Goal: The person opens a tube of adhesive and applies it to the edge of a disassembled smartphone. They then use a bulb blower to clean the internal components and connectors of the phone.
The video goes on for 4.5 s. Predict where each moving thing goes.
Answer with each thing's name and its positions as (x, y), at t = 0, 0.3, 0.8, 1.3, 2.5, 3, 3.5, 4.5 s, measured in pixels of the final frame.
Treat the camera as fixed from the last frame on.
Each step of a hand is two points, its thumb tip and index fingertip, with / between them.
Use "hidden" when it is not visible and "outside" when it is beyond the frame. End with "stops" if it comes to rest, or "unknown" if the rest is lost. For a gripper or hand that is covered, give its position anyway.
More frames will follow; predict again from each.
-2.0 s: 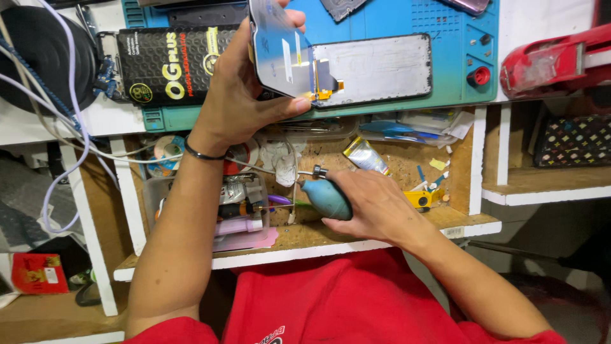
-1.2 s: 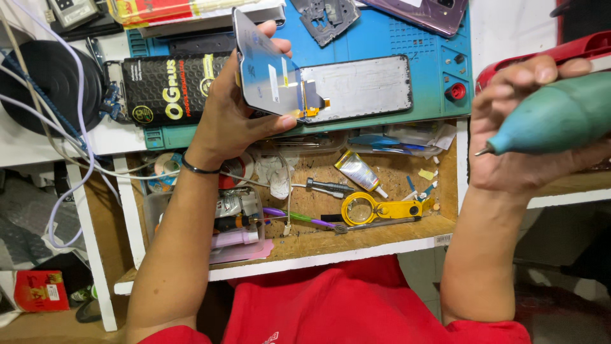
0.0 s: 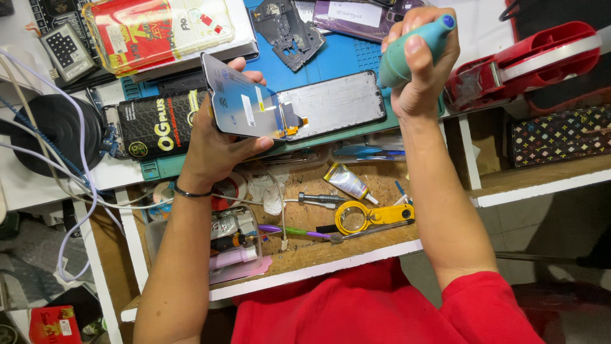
teal rubber bulb blower: (411, 55) (403, 58) (405, 60) (426, 65) (425, 72) (417, 75) (411, 76) (409, 76)
right hand: (410, 39)/(414, 35) (400, 44)/(408, 40) (395, 46)/(410, 53) (435, 55)/(433, 37) (438, 44)/(431, 61) (429, 47)/(421, 59) (424, 48)/(418, 63) (416, 47)/(412, 65)

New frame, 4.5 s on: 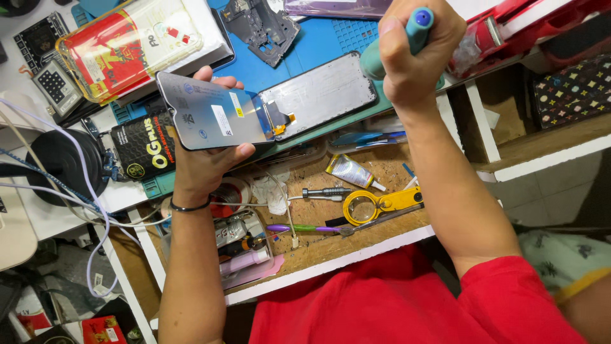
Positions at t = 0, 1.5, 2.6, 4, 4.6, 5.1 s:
teal rubber bulb blower: (388, 52) (393, 51) (381, 52) (379, 51) (377, 58) (374, 57)
right hand: (388, 17)/(390, 38) (398, 14)/(405, 32) (383, 20)/(393, 38) (384, 20)/(391, 42) (376, 25)/(384, 37) (373, 27)/(382, 47)

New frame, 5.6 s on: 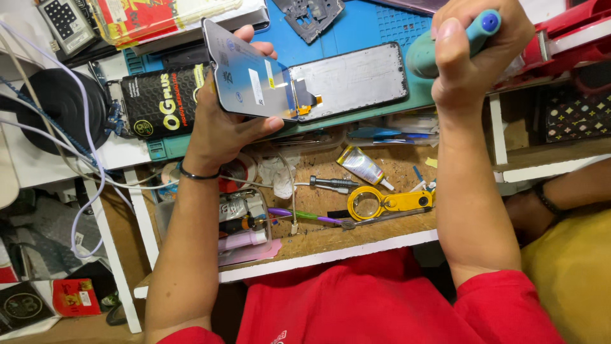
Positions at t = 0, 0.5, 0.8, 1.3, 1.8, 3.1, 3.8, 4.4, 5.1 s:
right hand: (447, 18)/(451, 35) (433, 18)/(436, 30) (445, 20)/(446, 34) (430, 16)/(434, 29) (426, 14)/(430, 43) (426, 17)/(428, 43) (437, 11)/(438, 27) (441, 10)/(443, 37) (434, 13)/(432, 31)

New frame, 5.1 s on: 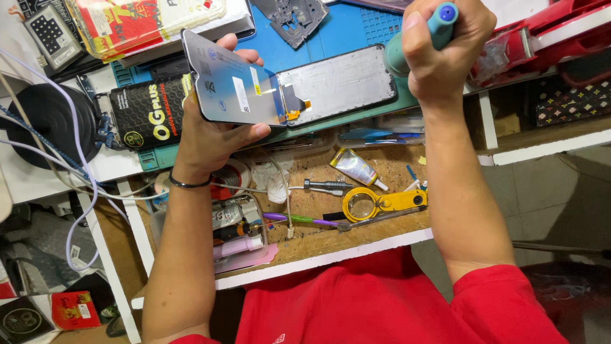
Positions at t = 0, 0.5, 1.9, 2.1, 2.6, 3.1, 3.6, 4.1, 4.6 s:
right hand: (413, 15)/(413, 32) (419, 11)/(426, 38) (417, 14)/(425, 39) (422, 20)/(425, 28) (424, 15)/(428, 22) (417, 16)/(421, 25) (413, 21)/(413, 30) (409, 18)/(409, 32) (406, 16)/(407, 31)

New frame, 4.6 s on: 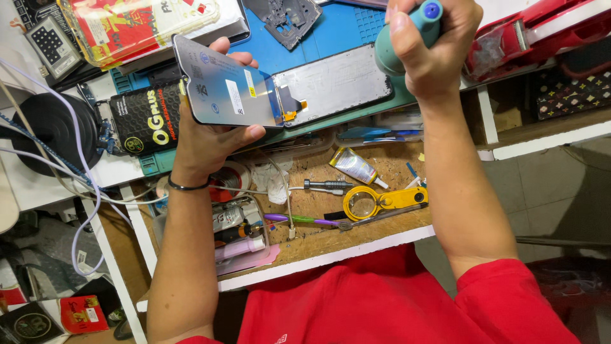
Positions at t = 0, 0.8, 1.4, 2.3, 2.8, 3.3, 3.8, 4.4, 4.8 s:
teal rubber bulb blower: (397, 44) (434, 58) (313, 204) (322, 209) stops
smartphone display panel with flex cable: (225, 87) (227, 91) (235, 96) (241, 91) (244, 88) (243, 96) (243, 93) (238, 87) (239, 85)
left hand: (260, 129)/(226, 46) (263, 129)/(228, 55) (266, 127)/(237, 73) (269, 119)/(239, 79) (272, 126)/(238, 57) (268, 124)/(241, 80) (271, 127)/(242, 72) (263, 127)/(238, 56) (265, 127)/(237, 53)
right hand: (397, 14)/(398, 28) (445, 18)/(476, 14) (296, 227)/(299, 196) (393, 130)/(398, 134) (285, 75)/(277, 67) unknown

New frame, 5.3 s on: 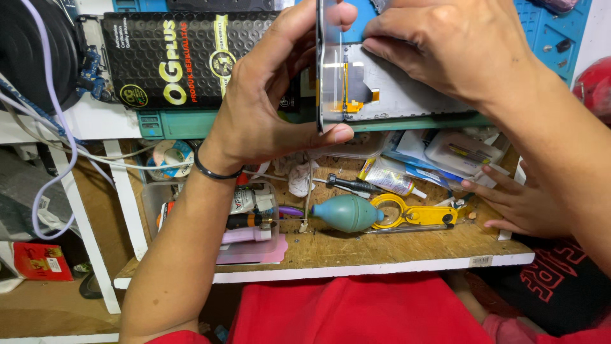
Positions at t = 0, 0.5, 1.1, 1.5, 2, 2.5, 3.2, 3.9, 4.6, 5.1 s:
smartphone display panel with flex cable: (330, 63) (332, 62) (330, 58) (330, 58) (329, 56) (330, 57) (330, 53) (326, 51) (327, 45) (327, 53)
left hand: (348, 135)/(331, 8) (349, 134)/(329, 6) (349, 134)/(333, 5) (349, 136)/(330, 2) (350, 136)/(338, 11) (350, 137)/(337, 9) (352, 134)/(342, 13) (354, 134)/(340, 6) (352, 133)/outside (354, 132)/(342, 7)
right hand: (370, 38)/(383, 38) (363, 37)/(373, 39) (365, 37)/(378, 43) (359, 39)/(374, 43) (370, 39)/(367, 35) (378, 22)/(377, 25) outside/(420, 21) (408, 108)/(417, 121) (449, 111)/(458, 125) (476, 158)/(477, 167)

